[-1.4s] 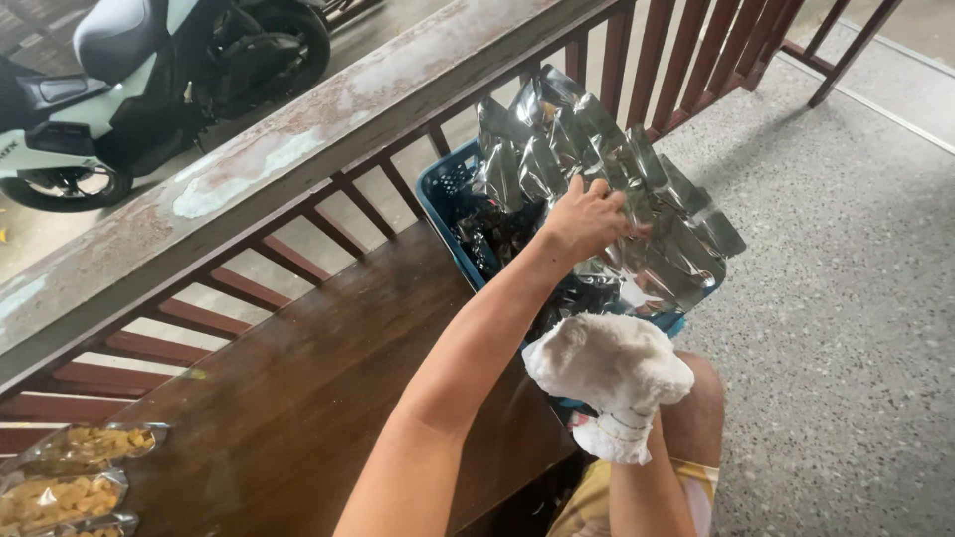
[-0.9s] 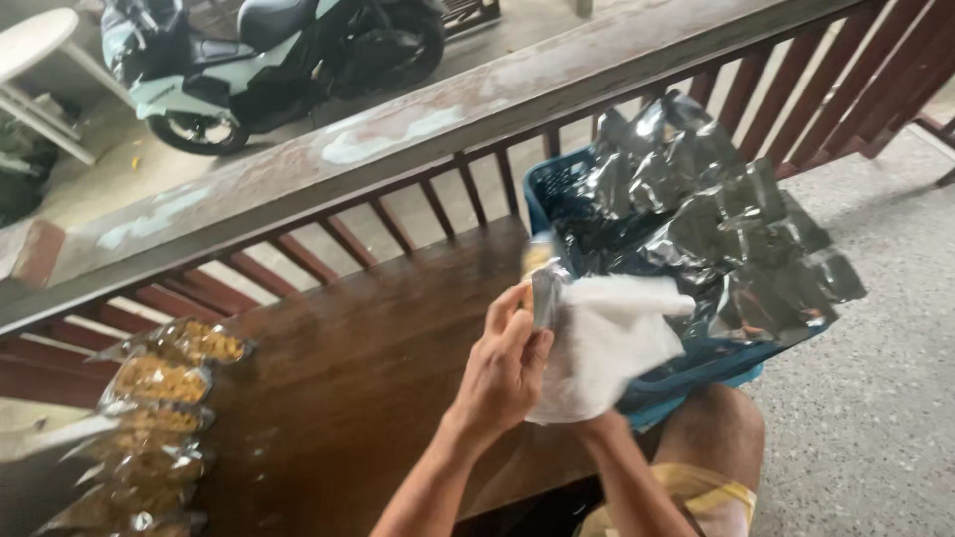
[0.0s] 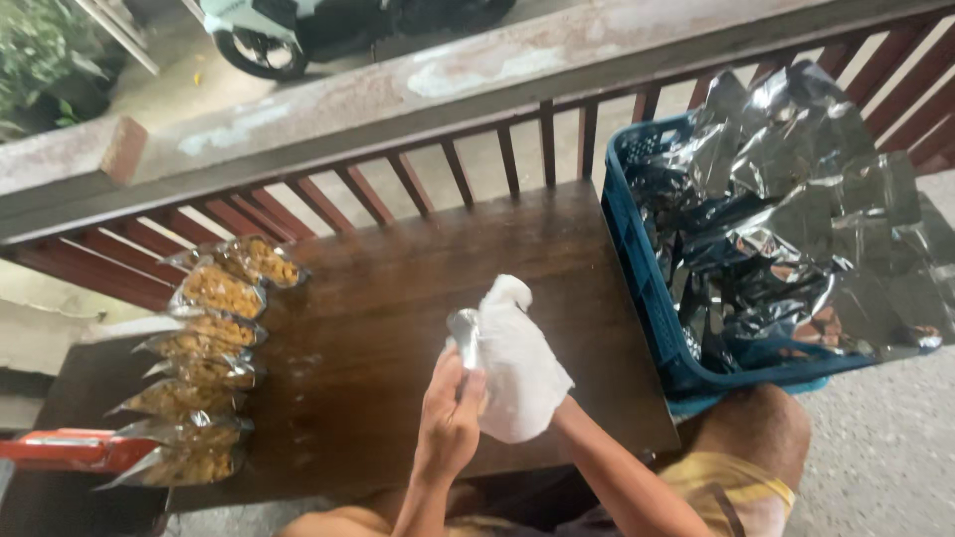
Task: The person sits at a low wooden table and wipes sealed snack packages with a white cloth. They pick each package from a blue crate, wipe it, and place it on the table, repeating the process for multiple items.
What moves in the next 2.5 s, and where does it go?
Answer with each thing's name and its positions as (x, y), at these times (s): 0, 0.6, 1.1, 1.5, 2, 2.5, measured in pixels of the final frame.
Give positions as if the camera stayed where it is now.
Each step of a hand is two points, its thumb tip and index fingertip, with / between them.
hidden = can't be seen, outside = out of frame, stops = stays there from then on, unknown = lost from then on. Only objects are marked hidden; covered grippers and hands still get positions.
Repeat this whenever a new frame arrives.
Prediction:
white cloth: (519, 365) (530, 374) (520, 387) (514, 417) (536, 378) (523, 377)
silver foil snack package: (466, 340) (472, 373) (474, 377) (473, 393) (488, 391) (478, 404)
left hand: (474, 377)/(479, 343) (461, 399)/(473, 399) (479, 401)/(488, 382) (477, 405)/(469, 354) (489, 388)/(486, 361) (499, 392)/(481, 366)
right hand: (478, 365)/(475, 333) (493, 373)/(489, 344) (481, 392)/(474, 364) (493, 420)/(483, 397) (517, 364)/(509, 347) (503, 394)/(496, 372)

